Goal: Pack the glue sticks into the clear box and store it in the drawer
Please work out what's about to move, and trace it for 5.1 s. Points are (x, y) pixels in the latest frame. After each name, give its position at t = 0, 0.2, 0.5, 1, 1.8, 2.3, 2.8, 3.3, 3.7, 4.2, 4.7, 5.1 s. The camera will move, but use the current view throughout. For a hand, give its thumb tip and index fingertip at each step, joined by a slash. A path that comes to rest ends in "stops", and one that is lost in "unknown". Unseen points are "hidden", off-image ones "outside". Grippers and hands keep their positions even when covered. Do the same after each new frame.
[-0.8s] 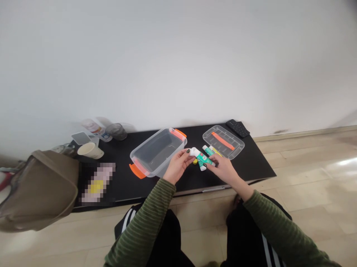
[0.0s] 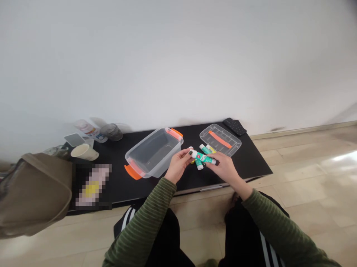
yellow glue stick: (212, 150) (212, 150) (212, 150) (212, 150) (212, 150) (212, 149) (203, 157) (202, 156) (202, 158) (213, 151) stops
yellow cap: (193, 162) (193, 162) (193, 162) (193, 162) (192, 160) (192, 153) (190, 150) (193, 152) (195, 153) hidden hidden hidden
left hand: (192, 153)/(193, 150) (193, 153)/(194, 150) (194, 154)/(193, 149) (192, 164)/(194, 160) (190, 162)/(192, 159) (193, 154)/(192, 153) (189, 150)/(190, 149) (192, 153)/(192, 150) (196, 153)/(195, 151) (187, 159)/(190, 155) (187, 160)/(189, 155) (187, 160)/(189, 158)
right hand: (206, 163)/(206, 157) (206, 164)/(205, 160) (206, 163)/(206, 162) (205, 163)/(208, 161) (215, 153)/(215, 154) (213, 153)/(214, 152) (204, 161)/(202, 155) (205, 160)/(202, 155) (205, 163)/(201, 159) (215, 155)/(216, 153) (212, 155)/(213, 151) (205, 156)/(207, 155)

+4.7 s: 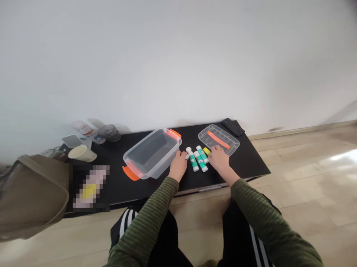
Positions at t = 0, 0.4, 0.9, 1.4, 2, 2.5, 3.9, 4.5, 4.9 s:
white cap: (189, 150) (189, 150) (189, 150) hidden hidden hidden (192, 148) (189, 158) (185, 157)
left hand: (186, 160)/(187, 156) (186, 161)/(188, 159) (187, 155)/(188, 153) (184, 150)/(186, 151) (188, 153)/(190, 150) (192, 152)/(195, 149) (191, 149)/(194, 144) (189, 159)/(189, 154) (183, 156)/(184, 154)
right hand: (211, 155)/(211, 152) (204, 157)/(206, 156) (205, 155)/(208, 156) (203, 162)/(201, 157) (205, 160)/(202, 154) (202, 162)/(200, 163) (196, 162)/(197, 161) (192, 165)/(194, 163) (198, 162)/(199, 160)

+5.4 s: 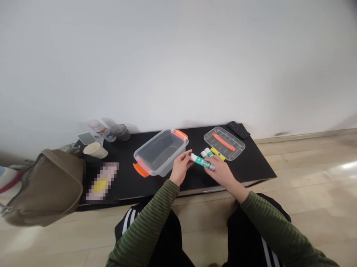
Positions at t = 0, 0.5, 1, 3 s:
green and white glue stick: (203, 162) (203, 164) (199, 167) (161, 180)
left hand: (191, 154)/(192, 151) (193, 156)/(194, 152) (179, 154)/(180, 146) unknown
right hand: (206, 167)/(203, 160) (205, 169)/(202, 163) (197, 171)/(200, 173) (172, 157)/(170, 157)

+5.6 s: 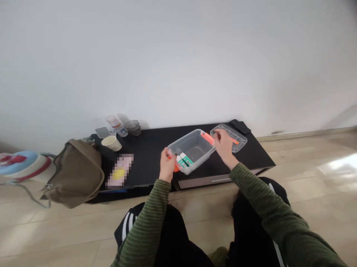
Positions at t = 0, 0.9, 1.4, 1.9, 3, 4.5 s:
clear plastic box with orange latches: hidden (192, 151) (193, 151) (192, 151) (194, 152) (202, 152)
green and white glue stick: hidden (223, 138) (189, 154) hidden (198, 156) (198, 156)
yellow glue stick: (223, 146) (223, 146) (223, 146) (223, 146) (222, 147) (204, 157)
right hand: (215, 135)/(212, 132) (221, 143)/(222, 144) (192, 157)/(194, 154) unknown

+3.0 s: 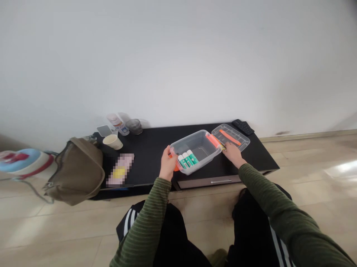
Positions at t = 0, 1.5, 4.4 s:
clear plastic box with orange latches: (195, 152) (202, 153) (209, 153)
clear lid with orange handle: (230, 138) (235, 137) (209, 148)
yellow glue stick: (224, 148) (219, 155) (219, 155)
left hand: (177, 154)/(172, 145) (184, 153)/(178, 144) (189, 148)/(178, 143)
right hand: (223, 150)/(225, 147) (219, 133)/(215, 131) (225, 128)/(222, 134)

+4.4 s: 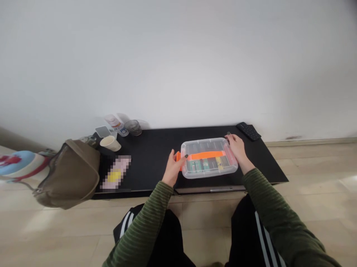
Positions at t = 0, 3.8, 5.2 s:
clear plastic box with orange latches: (209, 160) (207, 165) (207, 212)
clear lid with orange handle: (208, 156) (207, 158) (206, 207)
white drawer: (221, 190) (226, 208) (229, 240)
left hand: (186, 155)/(176, 148) (189, 161)/(187, 154) (191, 208)/(187, 197)
right hand: (228, 134)/(225, 139) (223, 209)/(223, 209) (223, 204)/(224, 204)

